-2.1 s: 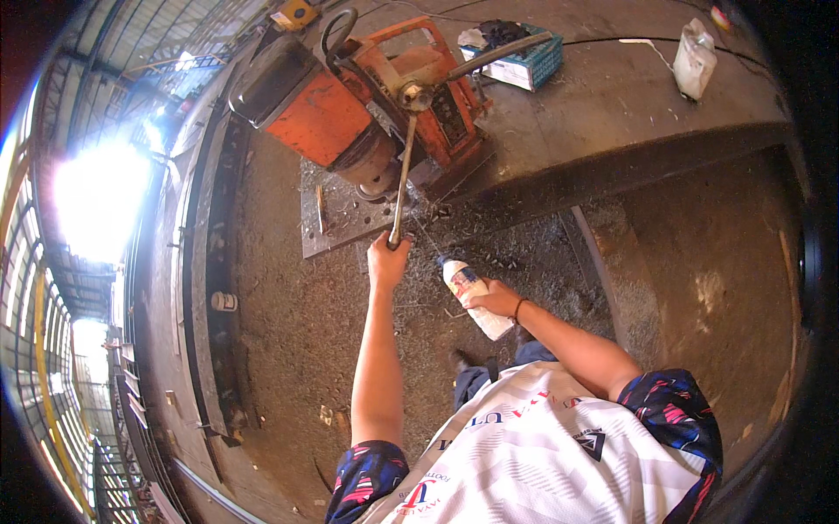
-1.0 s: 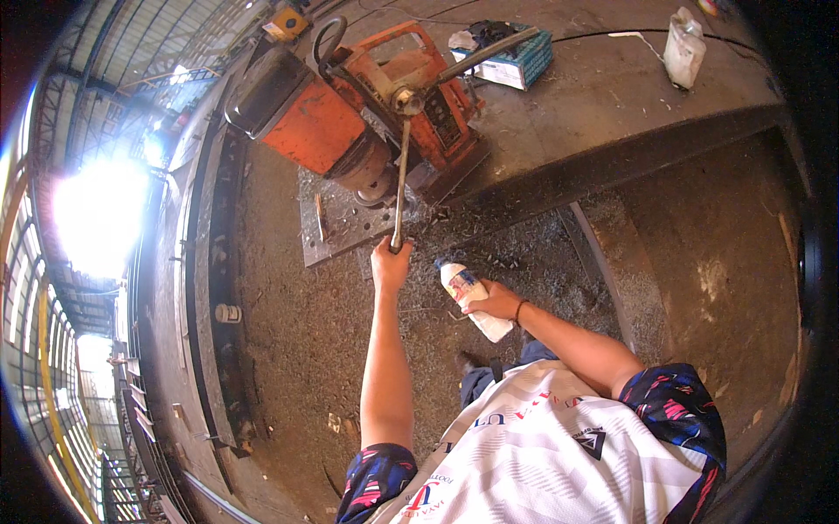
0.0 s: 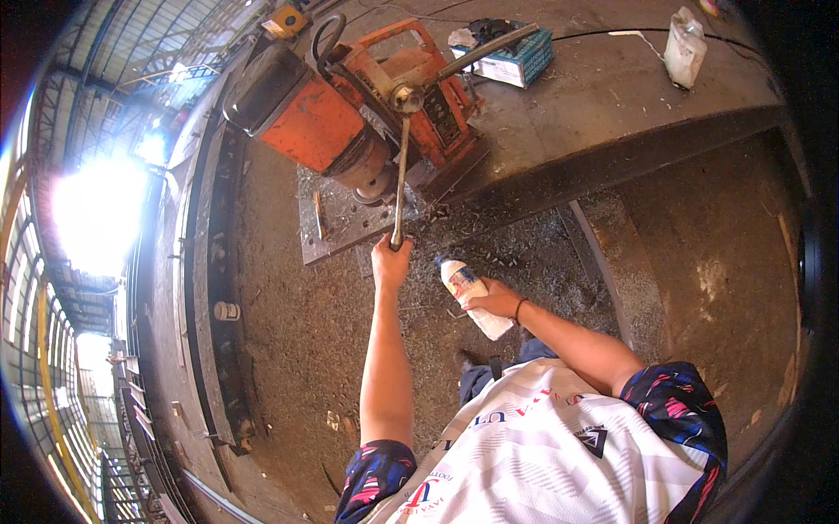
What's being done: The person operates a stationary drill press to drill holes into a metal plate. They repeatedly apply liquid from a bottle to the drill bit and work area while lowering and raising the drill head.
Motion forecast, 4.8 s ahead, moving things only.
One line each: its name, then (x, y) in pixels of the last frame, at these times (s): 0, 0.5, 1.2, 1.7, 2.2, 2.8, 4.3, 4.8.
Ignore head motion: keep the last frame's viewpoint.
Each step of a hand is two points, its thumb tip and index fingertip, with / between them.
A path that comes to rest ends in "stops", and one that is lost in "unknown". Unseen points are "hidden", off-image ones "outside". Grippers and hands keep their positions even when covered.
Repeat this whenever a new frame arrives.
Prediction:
white plastic bottle with blue cap: (473, 297) (475, 299) (473, 295) (442, 267) (433, 257) (432, 251) (548, 292) (529, 292)
right hand: (466, 307)/(470, 290) (467, 307)/(471, 291) (464, 304)/(468, 289) (428, 269)/(434, 266) (416, 254)/(421, 251) (412, 251)/(417, 247) (536, 299)/(547, 288) (517, 301)/(527, 288)

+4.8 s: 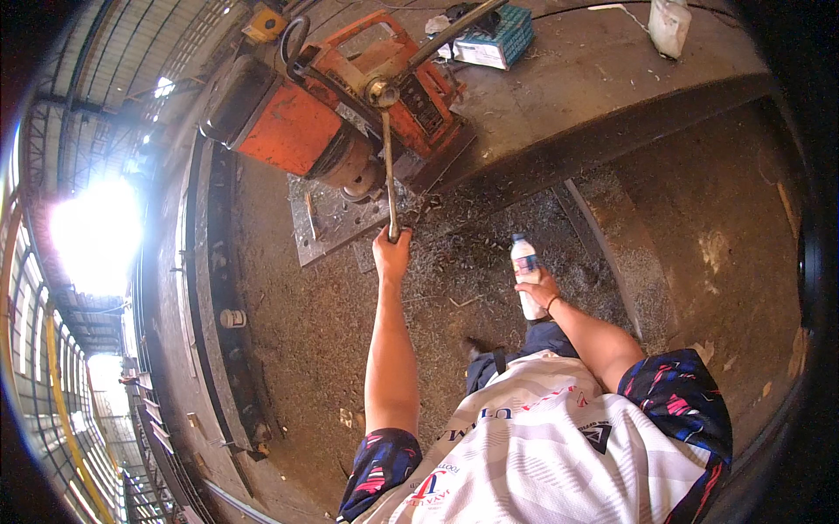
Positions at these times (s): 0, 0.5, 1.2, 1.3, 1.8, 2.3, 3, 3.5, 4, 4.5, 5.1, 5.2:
white plastic bottle with blue cap: (528, 276) (445, 259) (431, 246) (432, 245) (430, 243) (439, 245) (437, 258) (435, 256) (435, 256) (502, 266) (528, 275) (514, 274)
left hand: (408, 229)/(403, 237) (408, 230)/(404, 237) (408, 230)/(404, 235) (410, 229)/(407, 233) (411, 229)/(408, 235) (411, 228)/(408, 235) (410, 227)/(408, 235) (412, 227)/(410, 234) (412, 228)/(410, 233) (414, 226)/(409, 236) (344, 244)/(330, 255) (361, 245)/(350, 257)
right hand: (516, 287)/(526, 273) (432, 265)/(442, 258) (411, 248)/(422, 242) (411, 246)/(422, 241) (410, 240)/(420, 238) (427, 255)/(433, 231) (422, 260)/(435, 257) (418, 255)/(429, 255) (419, 259)/(429, 252) (491, 278)/(500, 256) (517, 283)/(525, 268) (504, 284)/(510, 269)

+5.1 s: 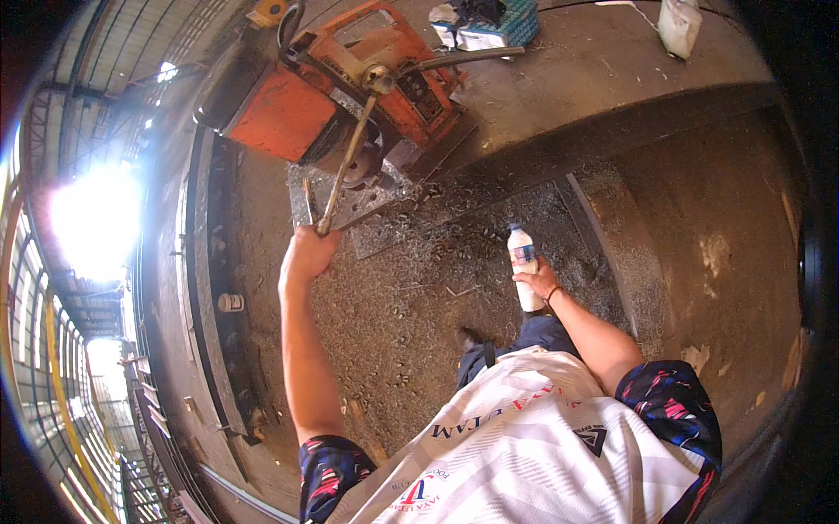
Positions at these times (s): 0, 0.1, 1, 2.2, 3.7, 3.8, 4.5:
white plastic bottle with blue cap: (524, 267) (510, 266) (440, 238) (432, 247) (544, 264) (544, 265) (559, 275)
left hand: (338, 231)/(324, 242) (355, 231)/(344, 244) (411, 216)/(409, 223) (411, 216)/(409, 226) (413, 214)/(412, 222) (413, 214)/(413, 222) (427, 202)/(427, 212)
right hand: (513, 276)/(522, 261) (499, 276)/(506, 261) (425, 238)/(437, 235) (416, 246)/(429, 243) (535, 269)/(543, 254) (536, 270)/(544, 255) (550, 280)/(559, 269)

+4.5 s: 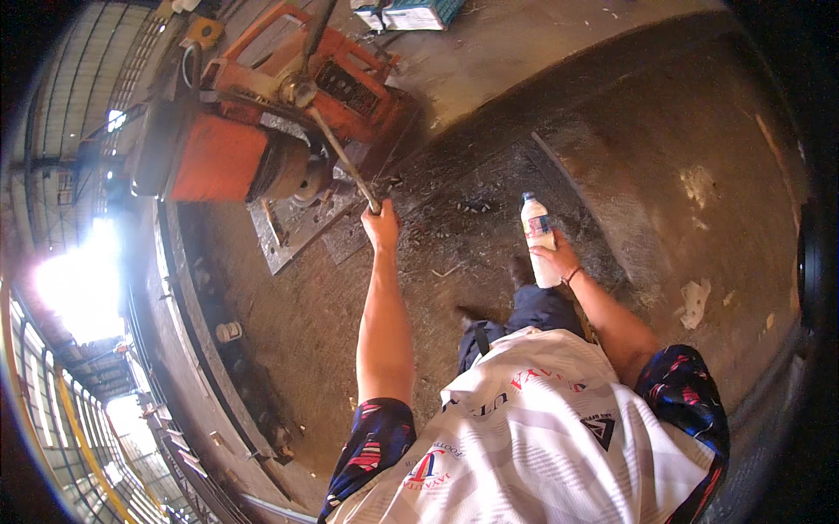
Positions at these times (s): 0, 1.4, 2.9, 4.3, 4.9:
white plastic bottle with blue cap: (540, 241) (601, 149) (476, 43) stops
metal drill feed handle: (315, 114) (308, 90) (367, 73) (332, 73) (324, 98)
orange magnetic drill press: (273, 126) (273, 126) (273, 126) (258, 125) (249, 137)
left hand: (386, 199)/(389, 209) outside (519, 126)/(497, 102) (94, 139)/(89, 144) (116, 118)/(107, 120)
right hand: (532, 249)/(539, 235) (589, 146)/(601, 131) (312, 10)/(309, 30) (429, 7)/outside (469, 50)/(485, 41)

